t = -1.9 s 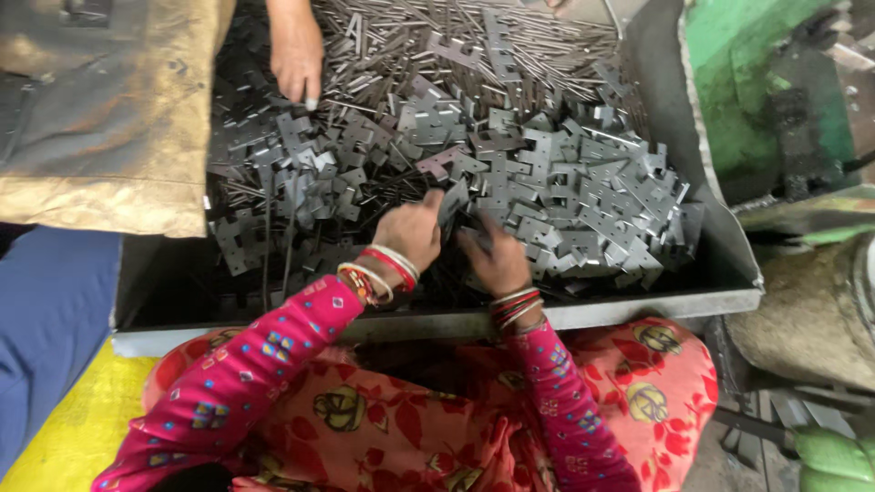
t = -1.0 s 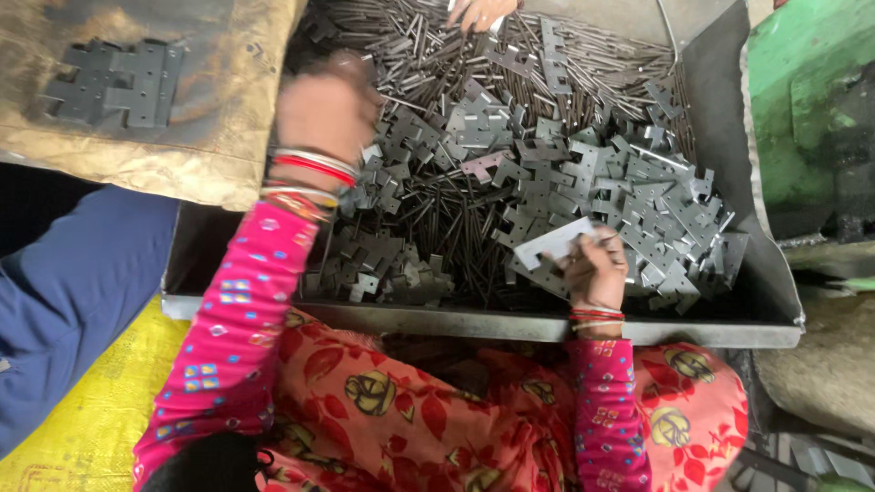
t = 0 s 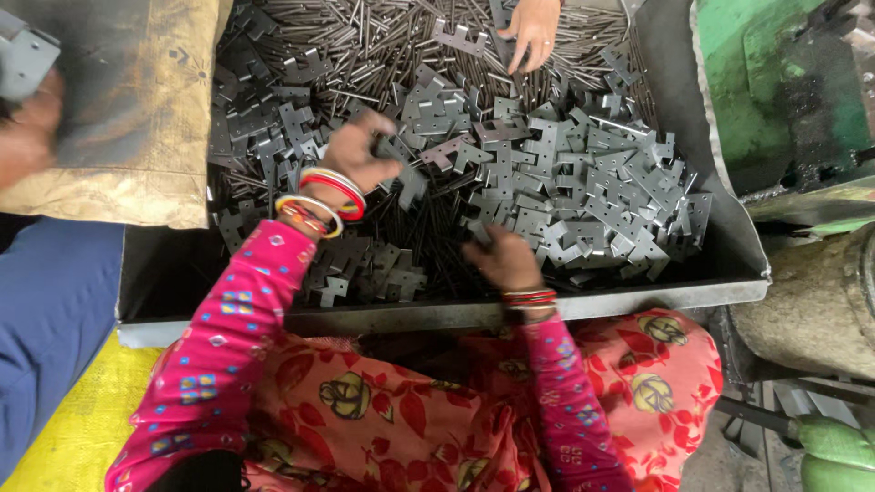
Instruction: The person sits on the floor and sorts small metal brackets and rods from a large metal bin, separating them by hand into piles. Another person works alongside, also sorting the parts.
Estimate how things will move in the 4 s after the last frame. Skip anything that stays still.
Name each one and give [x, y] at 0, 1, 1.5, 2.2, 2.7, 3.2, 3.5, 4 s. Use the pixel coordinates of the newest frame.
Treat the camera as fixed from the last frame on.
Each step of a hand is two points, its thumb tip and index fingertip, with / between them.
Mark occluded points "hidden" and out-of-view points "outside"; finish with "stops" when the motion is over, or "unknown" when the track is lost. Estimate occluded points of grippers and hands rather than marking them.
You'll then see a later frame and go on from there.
notched metal hinge plate: [479, 230] [380, 122] [101, 70] [89, 92] hidden hidden hidden hidden
notched metal hinge plate: [403, 172] [365, 123] [86, 78] [61, 103] hidden hidden hidden hidden
notched metal hinge plate: hidden [518, 223] [511, 234] [531, 224] [496, 231] [464, 240] [373, 123] [82, 67]
notched metal hinge plate: hidden hidden hidden [390, 207] [415, 126] [455, 234] [357, 124] [62, 75]
left hand: [394, 169]/[392, 138] [381, 158]/[387, 129] [108, 100]/[56, 59] [411, 245]/[404, 235] [387, 140]/[400, 109] [449, 245]/[445, 223] [373, 157]/[375, 132] [97, 106]/[50, 71]
right hand: [467, 253]/[478, 243] [492, 240]/[505, 226] [538, 217]/[547, 214] [508, 229]/[510, 211] [475, 239]/[480, 233] [480, 222]/[455, 228] [525, 228]/[535, 212] [527, 246]/[534, 226]

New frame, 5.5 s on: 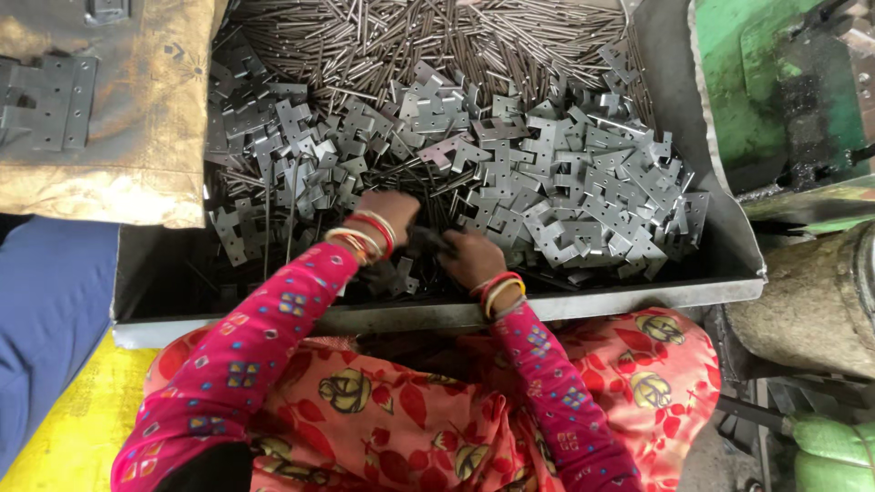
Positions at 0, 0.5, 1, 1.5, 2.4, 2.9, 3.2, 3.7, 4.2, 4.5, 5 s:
notched metal hinge plate: [431, 241] [494, 244] [455, 159] [41, 32] hidden hidden hidden hidden hidden hidden hidden
notched metal hinge plate: [403, 225] [443, 196] [434, 195] [26, 43] hidden hidden hidden hidden hidden hidden hidden
notched metal hinge plate: hidden hidden hidden [510, 211] [583, 227] [463, 258] [465, 253] [484, 245] [153, 39] [64, 38] [87, 92]
notched metal hinge plate: hidden hidden hidden hidden hidden [383, 239] [404, 183] [468, 238] [139, 49] [49, 46] [58, 101]
left hand: [404, 234]/[405, 220] [450, 202]/[444, 193] [432, 176]/[441, 162] [19, 58]/[6, 45] [396, 265]/[393, 259] [386, 256]/[386, 248] [396, 191]/[393, 177] [471, 256]/[462, 225] [171, 87]/[140, 74] [137, 65]/[81, 18] [395, 260]/[398, 254]
right hand: [441, 255]/[447, 236] [515, 220]/[500, 216] [502, 233]/[522, 212] [499, 227]/[507, 210] [592, 226]/[607, 220] [451, 264]/[457, 256] [458, 270]/[468, 258] [501, 223]/[477, 223] [495, 246]/[524, 220] [491, 253]/[522, 222] [543, 239]/[533, 242]

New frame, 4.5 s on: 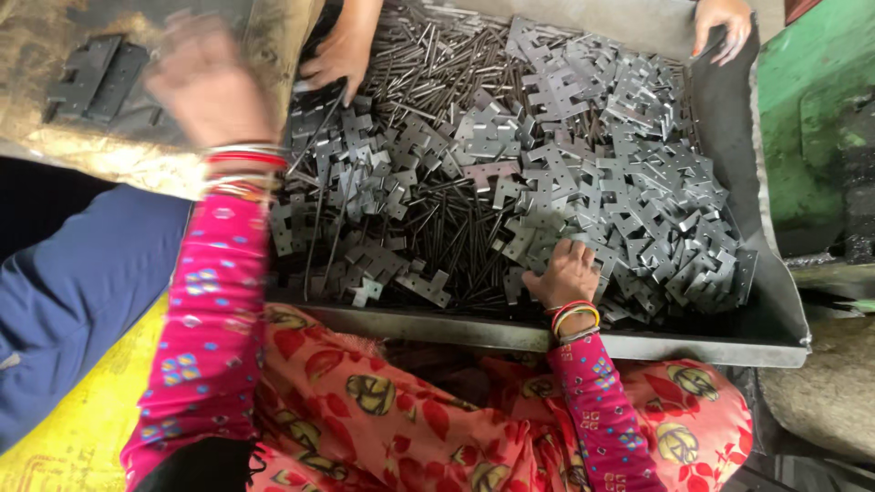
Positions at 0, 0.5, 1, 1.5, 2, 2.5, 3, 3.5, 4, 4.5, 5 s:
notched metal hinge plate: [191, 38] [200, 85] [200, 85] [200, 85] hidden hidden hidden hidden hidden hidden hidden
notched metal hinge plate: [178, 44] [175, 90] [175, 90] [175, 90] hidden hidden hidden hidden hidden hidden hidden
notched metal hinge plate: hidden [581, 296] [552, 267] [481, 213] [515, 239] [224, 38] hidden hidden hidden hidden hidden
notched metal hinge plate: hidden hidden [462, 253] [424, 186] [494, 217] [211, 46] hidden hidden hidden hidden hidden
notched metal hinge plate: hidden hidden hidden hidden hidden [506, 236] [513, 235] [534, 233] [493, 252] [494, 227] [504, 231]
notched metal hinge plate: hidden hidden hidden hidden hidden hidden hidden [416, 194] [455, 178] [449, 182] [491, 235]
left hand: [238, 67]/[204, 22] [432, 272]/[435, 266] [469, 268]/[470, 251] [432, 167]/[436, 146] [505, 245]/[499, 218] [206, 78]/[195, 77] [409, 186]/[401, 184] [422, 210]/[421, 211] [440, 180]/[456, 167] [456, 157]/[466, 147] [499, 254]/[488, 227]
right hand: [527, 277]/[562, 251] [582, 270]/[570, 272] [568, 237]/[546, 241] [463, 217]/[475, 209] [533, 222]/[507, 226] [494, 257]/[511, 233] [495, 253]/[514, 238] [510, 242]/[513, 234] [473, 258]/[480, 249] [475, 246]/[481, 241] [523, 217]/[491, 223]

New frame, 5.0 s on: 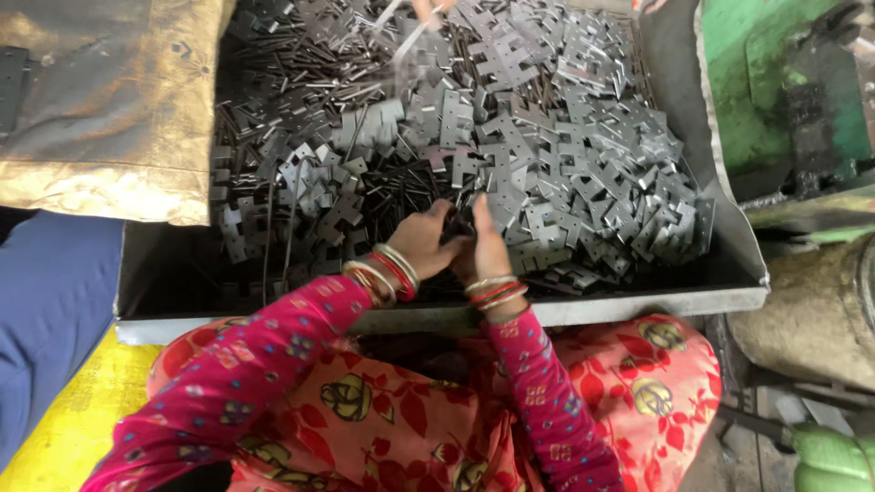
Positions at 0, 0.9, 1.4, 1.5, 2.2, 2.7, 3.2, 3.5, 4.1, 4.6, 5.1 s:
notched metal hinge plate: [462, 216] [88, 96] [88, 96] [88, 96] [88, 96] [88, 96] [88, 96] hidden hidden hidden hidden
notched metal hinge plate: [450, 221] [64, 108] [64, 108] [64, 108] [64, 108] [64, 108] [64, 108] hidden hidden hidden hidden
notched metal hinge plate: hidden [499, 183] [564, 216] [538, 225] [522, 235] [460, 237] [368, 148] [443, 221] [85, 62] [100, 79] [100, 79]
notched metal hinge plate: hidden hidden hidden [349, 218] [356, 121] [449, 234] [366, 150] [439, 223] [87, 72] [84, 107] hidden
notched metal hinge plate: hidden hidden hidden hidden hidden hidden hidden [493, 200] [502, 216] [546, 229] [478, 181]
notched metal hinge plate: hidden hidden hidden hidden hidden hidden hidden hidden hidden [403, 167] [408, 150]
left hand: [462, 239]/[449, 213] [339, 145]/[331, 148] [377, 251]/[369, 250] [379, 244]/[374, 241] [368, 125]/[365, 103] [453, 242]/[442, 217] [365, 157]/[354, 144] [421, 233]/[432, 214] [100, 84]/[77, 57] [431, 202]/[433, 193] [391, 130]/[392, 109]
right hand: [483, 200]/[453, 209] [485, 197]/[516, 195] [586, 205]/[569, 199] [535, 213]/[530, 199] [499, 235]/[501, 236] [476, 212]/[447, 234] [491, 200]/[508, 178] [481, 211]/[508, 183] [541, 202]/[547, 209] [578, 202]/[560, 209] [465, 186]/[478, 184]

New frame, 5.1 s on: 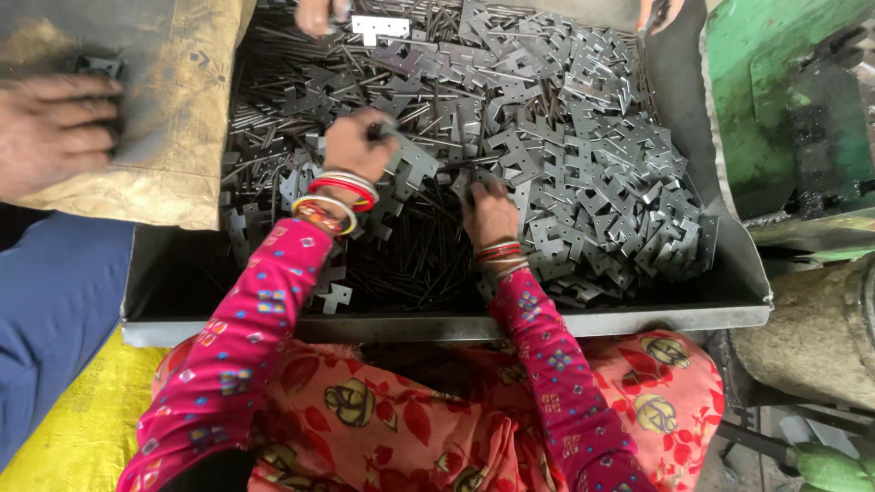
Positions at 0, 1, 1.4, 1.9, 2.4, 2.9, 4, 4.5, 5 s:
notched metal hinge plate: [476, 187] [176, 40] [135, 88] [135, 88] [135, 88] hidden hidden hidden hidden
notched metal hinge plate: [406, 157] [161, 51] [111, 96] [111, 96] [111, 96] hidden hidden hidden hidden
notched metal hinge plate: hidden [492, 215] [489, 216] [510, 206] [533, 207] [462, 216] hidden hidden hidden
notched metal hinge plate: hidden hidden hidden [377, 148] [400, 106] [451, 185] hidden hidden hidden
notched metal hinge plate: hidden hidden hidden hidden hidden hidden [539, 236] [467, 199] [479, 241]
notched metal hinge plate: hidden hidden hidden hidden hidden hidden [393, 167] [416, 174] [432, 214]
left hand: [389, 136]/[390, 115] [187, 78]/[173, 48] [282, 101]/[268, 86] [391, 173]/[391, 162] [368, 122]/[374, 94] [441, 203]/[438, 191] [414, 194]/[415, 184] [410, 139]/[404, 147] [449, 199]/[424, 203]
right hand: [463, 191]/[476, 189] [473, 224]/[505, 230] [470, 225]/[487, 218] [484, 202]/[489, 201] [521, 196]/[516, 195] [473, 205]/[460, 206] [578, 210]/[537, 205] [453, 204]/[468, 201] [503, 208]/[480, 224]

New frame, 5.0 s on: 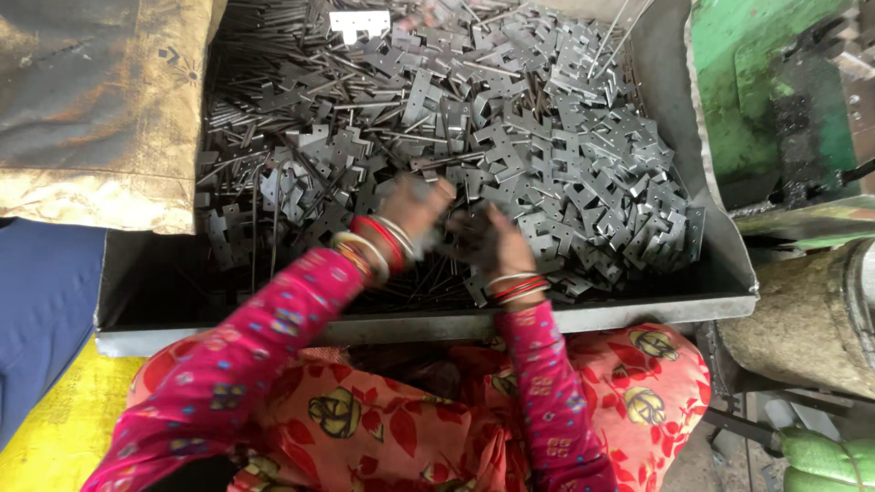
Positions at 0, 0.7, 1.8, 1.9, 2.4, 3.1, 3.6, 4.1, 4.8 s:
notched metal hinge plate: [472, 235] [66, 49] [65, 88] [65, 88] [65, 88] hidden hidden hidden hidden
notched metal hinge plate: [424, 208] [49, 56] [33, 97] [33, 97] [33, 97] hidden hidden hidden hidden
notched metal hinge plate: hidden hidden [359, 104] [365, 139] [378, 127] [312, 84] [87, 49] [38, 93] [38, 93]
notched metal hinge plate: hidden hidden [407, 207] [416, 201] [498, 241] [324, 83] [106, 44] [65, 92] [65, 92]
notched metal hinge plate: hidden hidden hidden hidden hidden hidden [511, 219] [556, 242] [435, 211]
left hand: [440, 192]/[415, 196] [65, 83]/outside [346, 80]/[343, 82] [369, 110]/[358, 110] [367, 144]/[364, 113] [313, 113]/[310, 85] [109, 60]/[62, 51] [388, 193]/[393, 173] [365, 109]/[373, 129]
right hand: [495, 201]/[472, 217] [480, 221]/[486, 204] [404, 206]/[406, 200] [411, 211]/[412, 204] [518, 208]/[503, 204] [461, 257]/[476, 239] [493, 217]/[499, 213] [609, 218]/[561, 205] [438, 210]/[432, 202]

